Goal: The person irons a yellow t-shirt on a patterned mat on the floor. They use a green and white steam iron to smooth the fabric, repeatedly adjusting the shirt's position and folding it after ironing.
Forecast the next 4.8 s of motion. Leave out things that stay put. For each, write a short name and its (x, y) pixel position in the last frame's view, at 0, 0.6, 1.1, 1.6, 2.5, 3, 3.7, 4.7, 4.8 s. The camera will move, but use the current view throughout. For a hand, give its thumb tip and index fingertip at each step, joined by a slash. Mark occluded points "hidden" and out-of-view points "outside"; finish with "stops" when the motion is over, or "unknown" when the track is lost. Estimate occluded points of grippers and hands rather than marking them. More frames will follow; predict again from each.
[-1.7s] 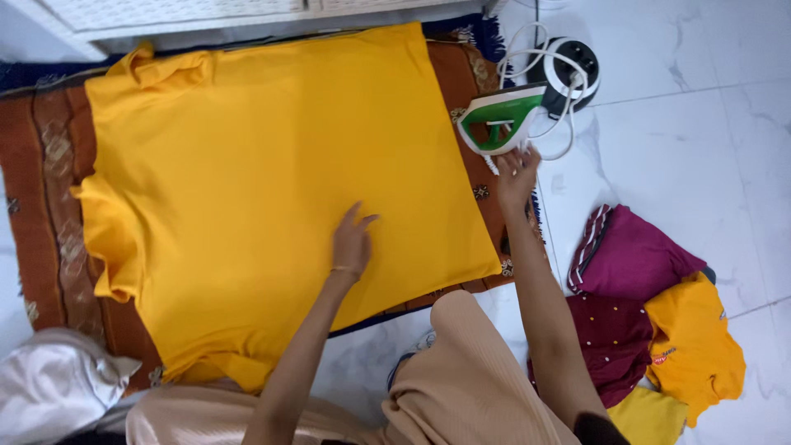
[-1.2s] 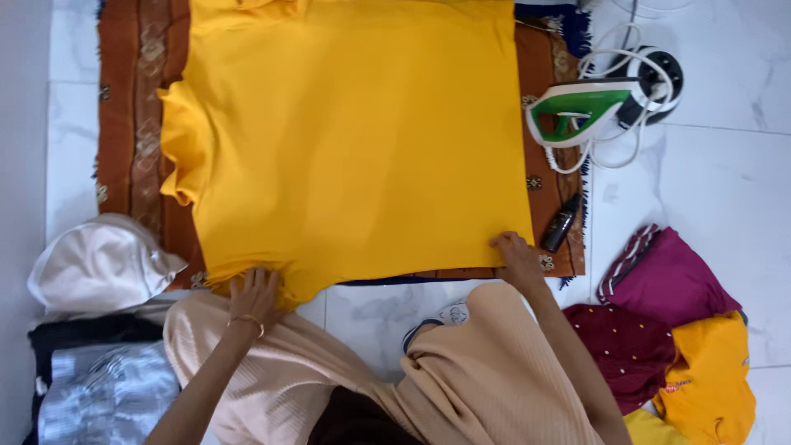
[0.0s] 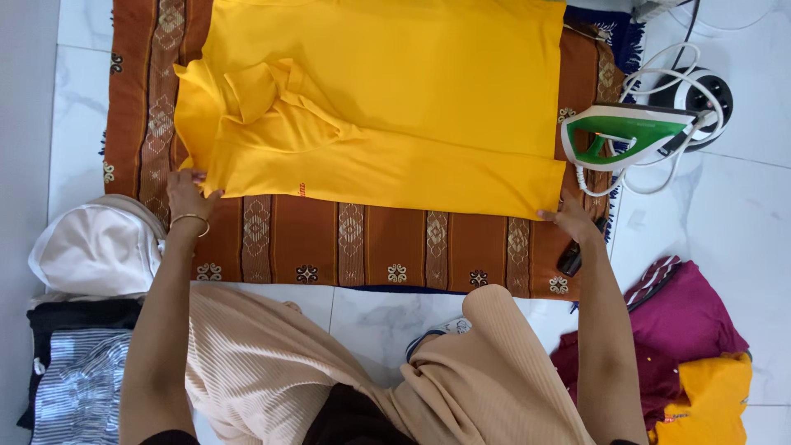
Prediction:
left hand: (223, 192)/(202, 172) (201, 187)/(196, 186) (194, 197)/(195, 183) (430, 218)/(437, 190) (224, 198)/(215, 183) (230, 194)/(215, 190) (225, 191)/(215, 189) (241, 179)/(238, 162) (269, 148)/(269, 130)
right hand: (533, 212)/(545, 188) (535, 210)/(550, 190) (544, 186)/(551, 189) (497, 193)/(513, 175) (414, 160)/(416, 146) (304, 116)/(303, 106) (276, 104)/(276, 83) (403, 163)/(397, 156) (428, 135)/(424, 125)

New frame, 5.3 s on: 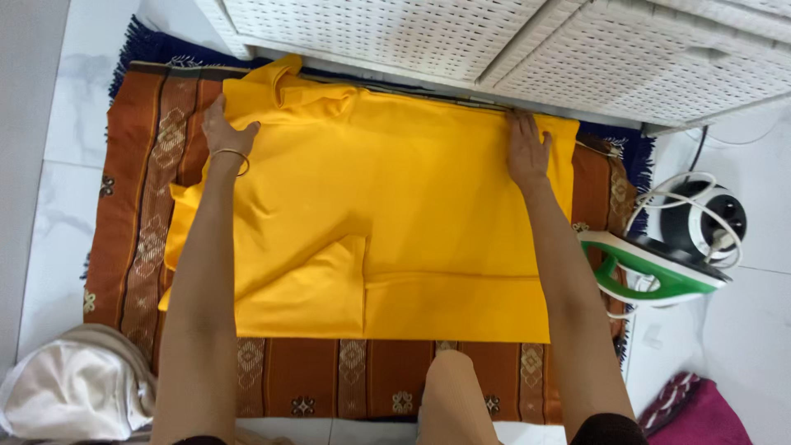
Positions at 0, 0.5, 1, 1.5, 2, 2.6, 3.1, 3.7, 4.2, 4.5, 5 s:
yellow collared t-shirt: (389, 216) (375, 217) (376, 265) (375, 270) (375, 280) stops
left hand: (259, 123)/(222, 94) (225, 99)/(232, 98) (206, 264)/(202, 242) (201, 278)/(201, 264) (329, 280)/(349, 266) (361, 304)/(360, 284) (432, 290)/(416, 247) (441, 278)/(442, 237) (451, 279)/(462, 240) (467, 272)/(470, 238) (467, 270)/(470, 235)
right hand: (515, 145)/(511, 115) (548, 139)/(545, 132) (561, 271)/(557, 268) (553, 289)/(549, 285) (490, 302)/(488, 285) (505, 308)/(498, 294) (515, 262)/(538, 240) (487, 285)/(499, 258) (533, 241)/(557, 220) (517, 246)/(533, 222) (517, 239)/(519, 213)

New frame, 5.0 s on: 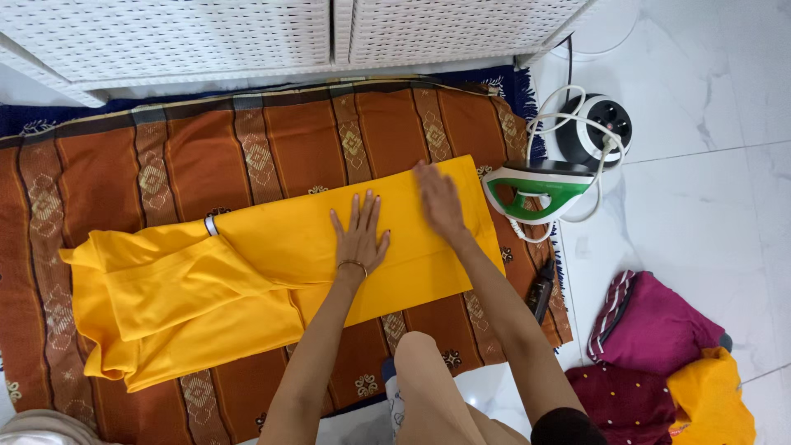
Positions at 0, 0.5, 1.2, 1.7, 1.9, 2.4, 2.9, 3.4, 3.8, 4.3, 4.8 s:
yellow collared t-shirt: (290, 269) (292, 270) (293, 271) (293, 271) (293, 271) (293, 271) (293, 271) (293, 271) (297, 255) (301, 252) (297, 248)
green and white steam iron: (535, 194) (535, 194) (535, 194) (466, 200) (465, 198) (476, 192) (518, 124) (511, 120) (497, 109) stops
left hand: (387, 232)/(378, 198) (387, 232)/(375, 195) (378, 252)/(375, 220) (362, 232)/(349, 202) (361, 232)/(348, 202) (361, 232)/(348, 202) (355, 242)/(349, 214) (258, 315)/(230, 311) (157, 345)/(128, 368) (155, 343)/(160, 343) (125, 349)/(146, 346)
right hand: (422, 187)/(416, 163) (414, 199)/(418, 177) (520, 213)/(557, 214) (463, 206)/(479, 185) (457, 199)/(475, 178) (468, 183)/(489, 177) (532, 118)/(533, 118) (497, 138)/(514, 121) (363, 211)/(363, 202) (183, 322)/(155, 294) (165, 331)/(169, 316)

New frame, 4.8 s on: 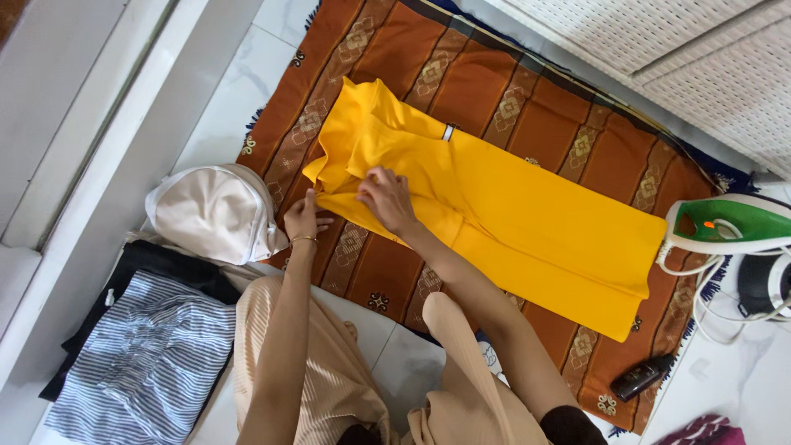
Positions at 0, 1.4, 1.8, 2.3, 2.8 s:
yellow collared t-shirt: (484, 213) (469, 205) (474, 207) stops
left hand: (311, 189)/(315, 198) (431, 185)/(420, 171) (333, 201)/(339, 186) (430, 152)/(414, 149) (367, 138)/(359, 129)
right hand: (356, 198)/(363, 190) (468, 214)/(479, 206) (467, 216)/(476, 205) (518, 195)/(541, 179) (495, 244)/(499, 237)

